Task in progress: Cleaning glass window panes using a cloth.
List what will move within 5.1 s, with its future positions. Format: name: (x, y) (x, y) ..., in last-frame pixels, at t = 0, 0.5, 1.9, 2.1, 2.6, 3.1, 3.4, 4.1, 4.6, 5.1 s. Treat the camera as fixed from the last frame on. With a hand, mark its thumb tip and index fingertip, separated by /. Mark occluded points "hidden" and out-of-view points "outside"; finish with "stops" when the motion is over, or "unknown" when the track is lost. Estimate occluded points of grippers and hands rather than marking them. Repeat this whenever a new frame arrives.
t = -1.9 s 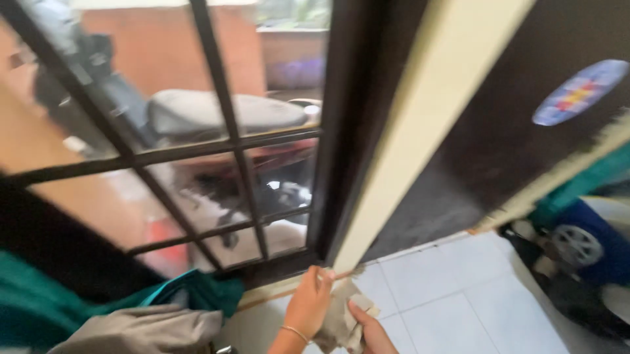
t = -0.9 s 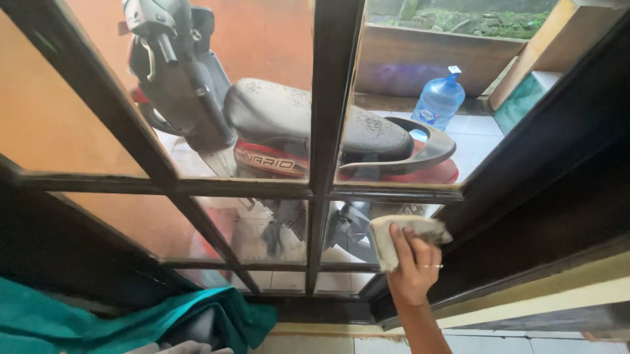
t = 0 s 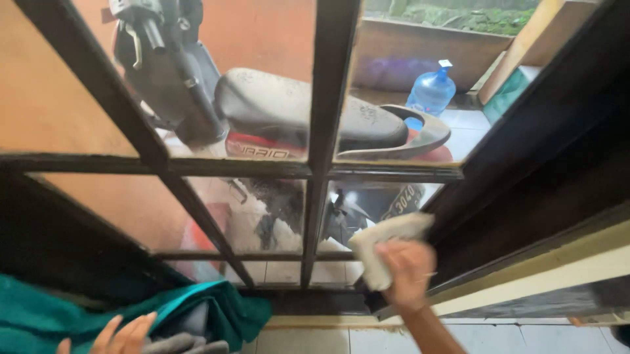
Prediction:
beige cleaning cloth: (386, 246) (367, 226) (337, 249) (338, 245) (361, 256) (371, 245) (360, 267) (333, 264) (360, 204) (342, 269)
left hand: (161, 332)/(149, 312) (158, 349)/(141, 324) outside/(130, 319) outside/(128, 320) outside/(124, 318) outside/(132, 318) outside/(122, 317) (154, 351)/(117, 312) outside/(115, 318) outside/(114, 322)
right hand: (373, 257)/(379, 244) (360, 233)/(357, 219) (336, 254)/(322, 243) (337, 255)/(321, 242) (361, 273)/(359, 258) (377, 255)/(357, 239) (366, 279)/(348, 264) (335, 270)/(315, 257) (354, 213)/(350, 192) (346, 275)/(324, 263)

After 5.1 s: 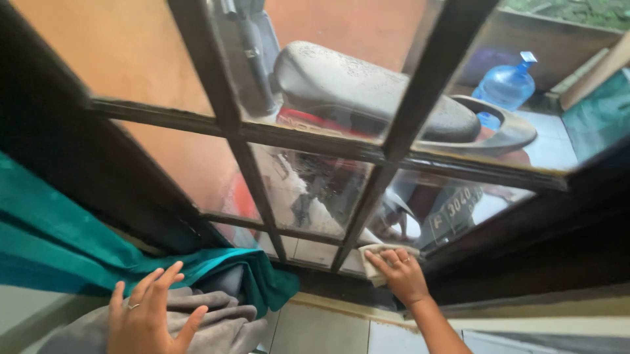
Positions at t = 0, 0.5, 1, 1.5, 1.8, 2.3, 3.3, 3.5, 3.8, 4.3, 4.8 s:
beige cleaning cloth: (385, 261) (485, 206) (387, 267) (320, 181) (322, 172) (318, 201) (289, 178) (269, 159) (272, 187) (282, 230) (263, 163)
left hand: (200, 309)/(174, 265) (199, 301)/(175, 262) (213, 301)/(189, 246) (222, 308)/(203, 255) (204, 261)/(197, 229) (200, 207)/(190, 177) (200, 201)/(194, 169) (200, 201)/(193, 168) (200, 202)/(193, 169) (201, 202)/(197, 170) (198, 201)/(198, 171)
right hand: (388, 268)/(367, 251) (482, 214)/(462, 203) (388, 279)/(396, 258) (317, 197)/(307, 169) (317, 187)/(303, 157) (314, 220)/(305, 194) (276, 200)/(270, 173) (260, 171)/(244, 143) (272, 198)/(255, 173) (272, 239)/(267, 223) (260, 176)/(247, 143)

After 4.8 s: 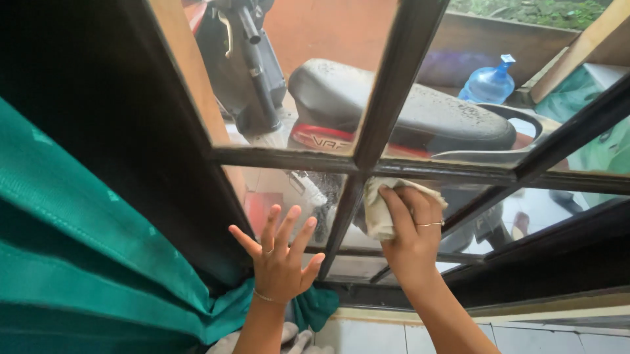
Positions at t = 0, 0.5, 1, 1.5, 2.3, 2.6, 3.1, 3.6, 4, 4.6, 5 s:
beige cleaning cloth: (398, 206) (363, 256) (386, 261) (444, 205) (431, 255) (418, 227) (382, 245) (380, 231) (361, 282) (345, 293) (417, 283)
left hand: (322, 254)/(312, 221) (326, 256)/(316, 221) (319, 255)/(306, 219) (324, 257)/(311, 221) (326, 257)/(312, 220) (325, 257)/(311, 222) (326, 255)/(312, 218) (326, 254)/(312, 218) (319, 241)/(316, 222) (341, 284)/(349, 269) (315, 236)/(330, 238)
right hand: (386, 218)/(384, 189) (357, 263)/(348, 246) (387, 272)/(376, 257) (431, 222)/(424, 205) (422, 266)/(442, 244) (405, 235)/(412, 217) (384, 255)/(375, 238) (369, 242)/(362, 227) (367, 279)/(373, 259) (359, 316)/(389, 278) (434, 300)/(415, 282)

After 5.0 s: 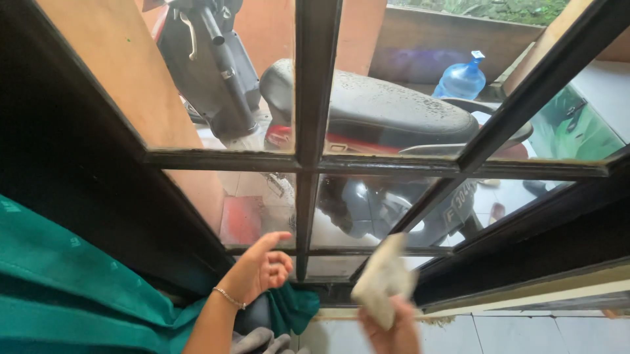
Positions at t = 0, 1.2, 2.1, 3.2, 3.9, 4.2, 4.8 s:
beige cleaning cloth: (383, 281) (354, 257) (371, 221) (340, 222) (349, 258) (384, 211) (351, 260)
left hand: (277, 237)/(294, 239) (267, 232)/(279, 233) (267, 241)/(266, 219) (268, 241)/(265, 215) (267, 239)/(264, 214) (268, 242)/(267, 217) (269, 245)/(268, 220)
right hand: (398, 297)/(382, 280) (361, 264)/(359, 247) (379, 229)/(369, 213) (333, 232)/(321, 221) (354, 268)/(343, 253) (377, 227)/(363, 211) (358, 273)/(341, 258)

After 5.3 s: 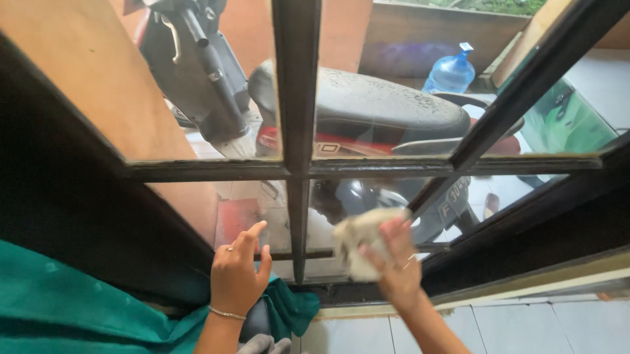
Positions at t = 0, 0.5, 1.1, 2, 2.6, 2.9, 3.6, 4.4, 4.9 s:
beige cleaning cloth: (370, 242) (368, 229) (347, 264) (319, 256) (364, 215) (347, 235) (375, 240) (343, 265) (340, 205)
left hand: (266, 248)/(264, 222) (267, 247)/(265, 222) (265, 247)/(262, 221) (264, 245)/(262, 220) (261, 247)/(259, 221) (262, 245)/(258, 220) stops
right hand: (376, 253)/(361, 247) (371, 241)/(353, 228) (359, 276)/(351, 256) (320, 266)/(314, 248) (363, 224)/(371, 204) (351, 246)/(350, 226) (366, 249)/(375, 230) (354, 275)/(340, 256) (344, 216)/(325, 194)

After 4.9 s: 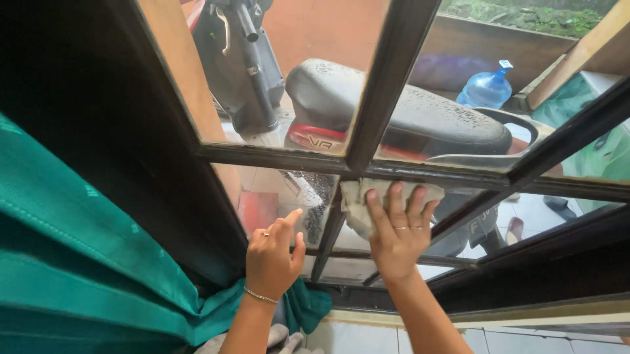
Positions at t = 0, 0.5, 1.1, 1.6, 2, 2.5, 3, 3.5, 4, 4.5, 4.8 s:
beige cleaning cloth: (386, 204) (347, 255) (451, 227) (393, 231) (368, 265) (412, 250) (348, 237) (356, 266) (344, 263) (421, 239) (410, 216)
right hand: (387, 215)/(373, 191) (350, 264)/(338, 247) (448, 238)/(466, 223) (392, 252)/(388, 228) (369, 275)/(362, 262) (400, 255)/(410, 244) (348, 240)/(356, 227) (356, 269)/(360, 250) (357, 271)/(345, 256) (405, 243)/(408, 237) (413, 223)/(395, 209)

